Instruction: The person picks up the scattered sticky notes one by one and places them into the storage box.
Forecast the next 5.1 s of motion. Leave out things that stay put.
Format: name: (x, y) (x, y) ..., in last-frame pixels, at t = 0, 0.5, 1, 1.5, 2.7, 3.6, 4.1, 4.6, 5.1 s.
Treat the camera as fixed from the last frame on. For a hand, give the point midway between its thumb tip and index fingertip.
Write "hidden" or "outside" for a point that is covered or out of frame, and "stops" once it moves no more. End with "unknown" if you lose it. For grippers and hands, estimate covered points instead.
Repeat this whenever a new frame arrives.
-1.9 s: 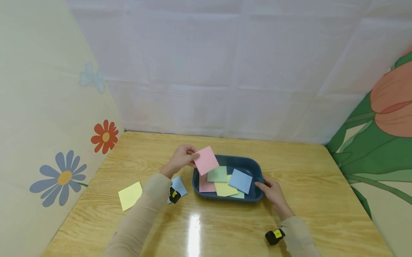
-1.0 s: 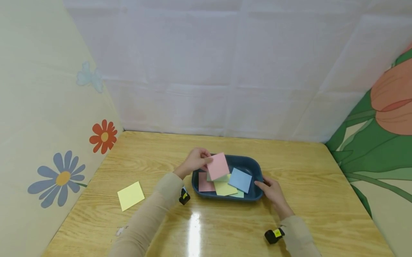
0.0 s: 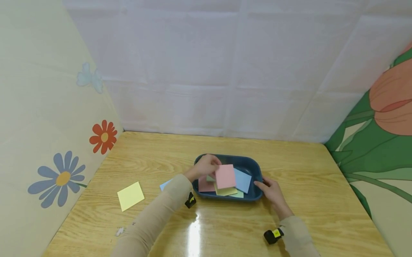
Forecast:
pink sticky note pad: (225, 176) (230, 188) stops
left hand: (222, 168) (221, 167) (220, 166) (217, 165) (201, 162) (193, 171) (187, 178) (179, 180) (174, 182)

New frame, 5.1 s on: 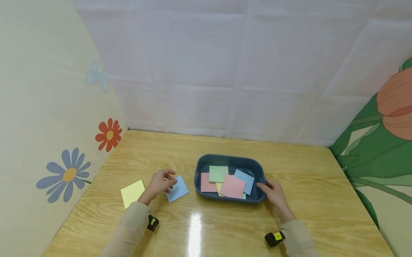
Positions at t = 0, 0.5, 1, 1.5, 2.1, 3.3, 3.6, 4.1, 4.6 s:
left hand: (176, 179) (173, 181) (170, 183) (167, 187) (167, 192) (167, 190) (168, 189) stops

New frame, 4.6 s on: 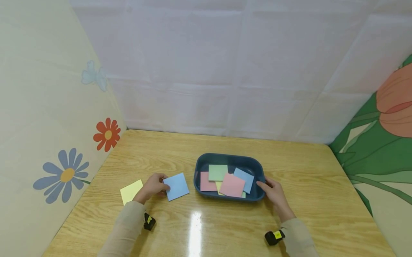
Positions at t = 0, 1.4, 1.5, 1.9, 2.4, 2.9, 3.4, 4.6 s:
blue sticky note pad: (176, 186) (176, 181) (176, 180) (175, 177) (175, 175) (176, 174) (180, 173) (186, 166)
left hand: (170, 187) (171, 181) (171, 180) (170, 177) (169, 175) (171, 174) (175, 172) (182, 166)

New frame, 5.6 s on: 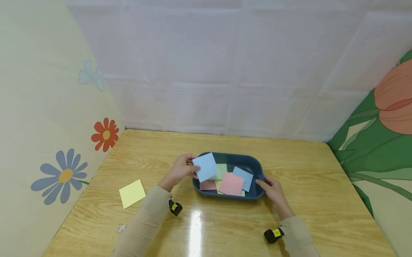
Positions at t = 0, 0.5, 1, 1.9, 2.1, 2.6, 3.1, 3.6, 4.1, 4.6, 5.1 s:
blue sticky note pad: (205, 167) (212, 171) (216, 174) (219, 176) (219, 176) (217, 181) stops
left hand: (202, 166) (208, 170) (212, 172) (211, 172) (211, 172) (211, 171) (209, 169) (206, 168) (201, 168) (191, 167) (182, 169)

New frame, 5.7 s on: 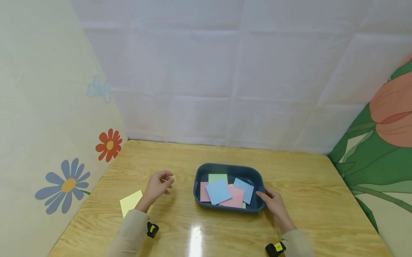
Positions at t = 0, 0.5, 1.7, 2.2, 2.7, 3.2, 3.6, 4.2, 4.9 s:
left hand: (174, 179) (166, 181) (149, 187) (139, 191) (128, 195) (120, 200) (124, 201) (122, 203) (123, 206)

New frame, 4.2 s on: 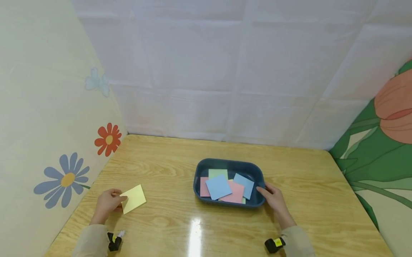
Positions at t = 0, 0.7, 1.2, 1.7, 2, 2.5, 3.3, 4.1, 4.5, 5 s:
yellow sticky note pad: (133, 199) (133, 199) (133, 199) (133, 199) (133, 199) (135, 199) (140, 197) (145, 193) (147, 191) (150, 187)
left hand: (122, 198) (123, 202) (123, 202) (122, 201) (122, 200) (124, 198) (128, 194) (134, 190) (135, 187) (139, 184)

